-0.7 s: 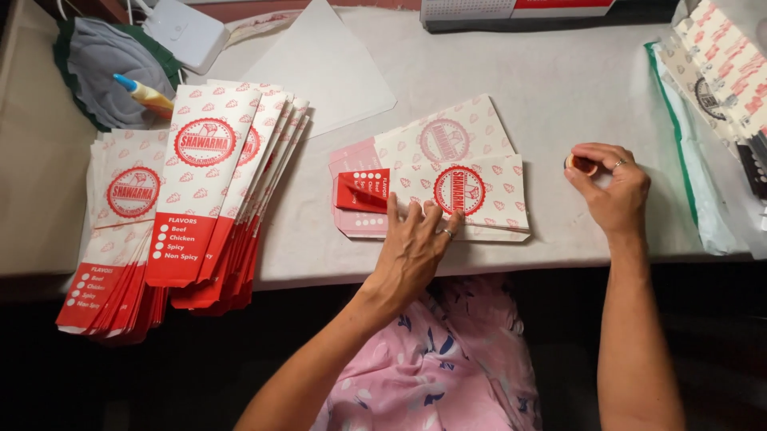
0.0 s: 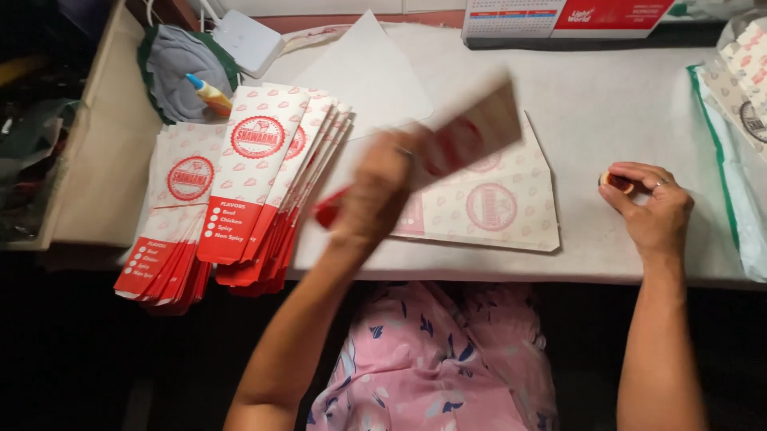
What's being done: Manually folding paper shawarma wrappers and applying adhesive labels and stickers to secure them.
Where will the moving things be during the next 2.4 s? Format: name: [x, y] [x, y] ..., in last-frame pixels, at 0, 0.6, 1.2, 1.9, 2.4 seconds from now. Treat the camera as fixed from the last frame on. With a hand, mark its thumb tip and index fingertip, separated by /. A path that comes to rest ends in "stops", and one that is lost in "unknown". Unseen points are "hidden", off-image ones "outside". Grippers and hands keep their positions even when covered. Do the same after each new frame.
folded red and white shawarma wrapper: [429, 153] [247, 171] stops
left hand: [395, 156]/[421, 136] [300, 192]/[226, 163] [419, 228]/[418, 211] [436, 231]/[436, 226] [432, 233]/[435, 225]
right hand: [603, 186]/[613, 171] [604, 185]/[620, 166] [515, 242]/[519, 232] stops

